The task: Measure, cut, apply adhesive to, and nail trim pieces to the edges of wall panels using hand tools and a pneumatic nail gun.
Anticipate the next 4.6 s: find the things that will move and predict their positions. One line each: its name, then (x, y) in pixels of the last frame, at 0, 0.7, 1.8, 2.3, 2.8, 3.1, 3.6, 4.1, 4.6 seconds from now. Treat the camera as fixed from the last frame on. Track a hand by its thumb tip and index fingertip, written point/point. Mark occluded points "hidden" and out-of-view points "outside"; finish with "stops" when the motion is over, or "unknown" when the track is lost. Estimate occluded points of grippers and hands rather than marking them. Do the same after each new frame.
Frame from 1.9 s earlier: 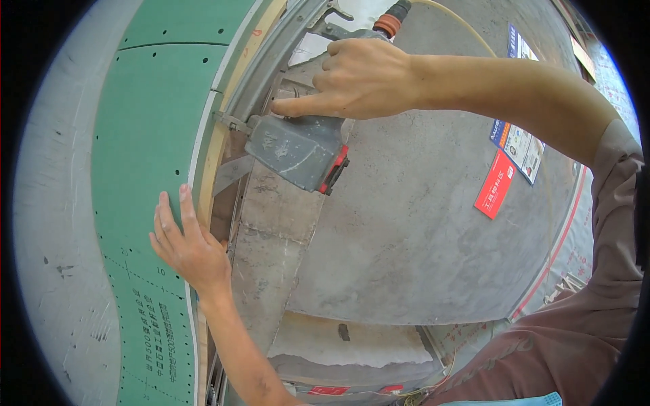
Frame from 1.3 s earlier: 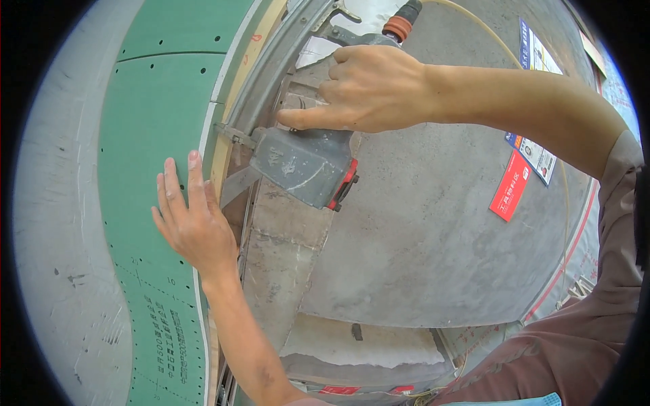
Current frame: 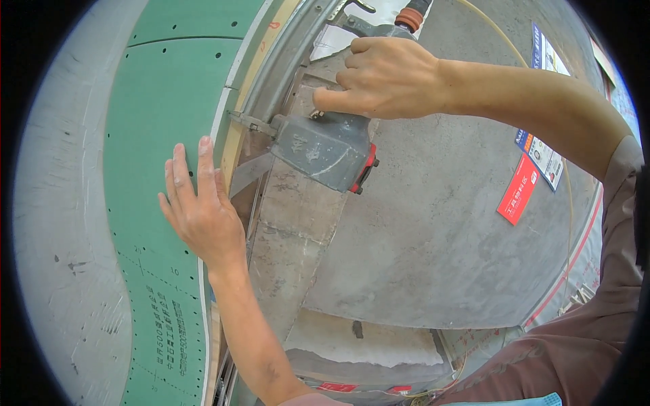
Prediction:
gray pneumatic nail gun: (323, 125) (344, 199) (275, 292) (269, 290) (272, 294) (267, 296) (275, 293) (271, 280) (317, 233)
left hand: (213, 173)/(206, 139) (218, 295)/(189, 298) (212, 291)/(207, 296) (212, 293)/(205, 296) (212, 294)/(208, 298) (212, 296)/(201, 301) (212, 296)/(184, 306) (211, 297)/(189, 305) (213, 249)/(193, 238)
right hand: (357, 94)/(314, 101) (372, 173)/(316, 181) (296, 267)/(261, 279) (291, 268)/(263, 275) (300, 274)/(267, 280) (292, 274)/(261, 283) (302, 273)/(276, 278) (296, 256)/(273, 263) (348, 204)/(309, 217)

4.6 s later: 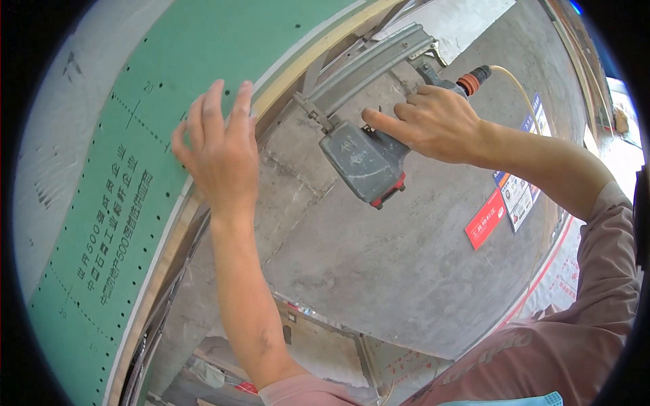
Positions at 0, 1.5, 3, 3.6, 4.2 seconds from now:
gray pneumatic nail gun: (364, 140) (352, 111) (406, 61) (411, 78) (311, 188)
left hand: (246, 118)/(248, 84) (259, 88)/(227, 45) (258, 92)/(223, 51) (257, 90)/(232, 48) (191, 196)/(194, 174)
right hand: (400, 124)/(371, 116) (389, 96)/(368, 91) (439, 57)/(409, 43) (449, 71)/(417, 58) (355, 164)/(317, 162)

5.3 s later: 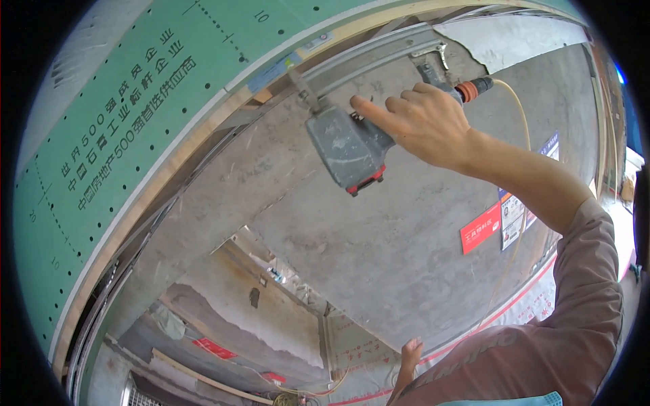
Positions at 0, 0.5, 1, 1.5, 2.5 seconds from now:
gray pneumatic nail gun: (347, 124) (359, 95) (376, 83) (401, 94) (497, 291)
left hand: (423, 342)/(420, 338) (417, 345)/(413, 340) (414, 366)/(412, 363) (414, 359)/(411, 356) (311, 56)/(242, 36)
right hand: (399, 119)/(365, 105) (408, 92)/(380, 78) (420, 84)/(401, 71) (443, 94)/(423, 77) (507, 298)/(504, 293)

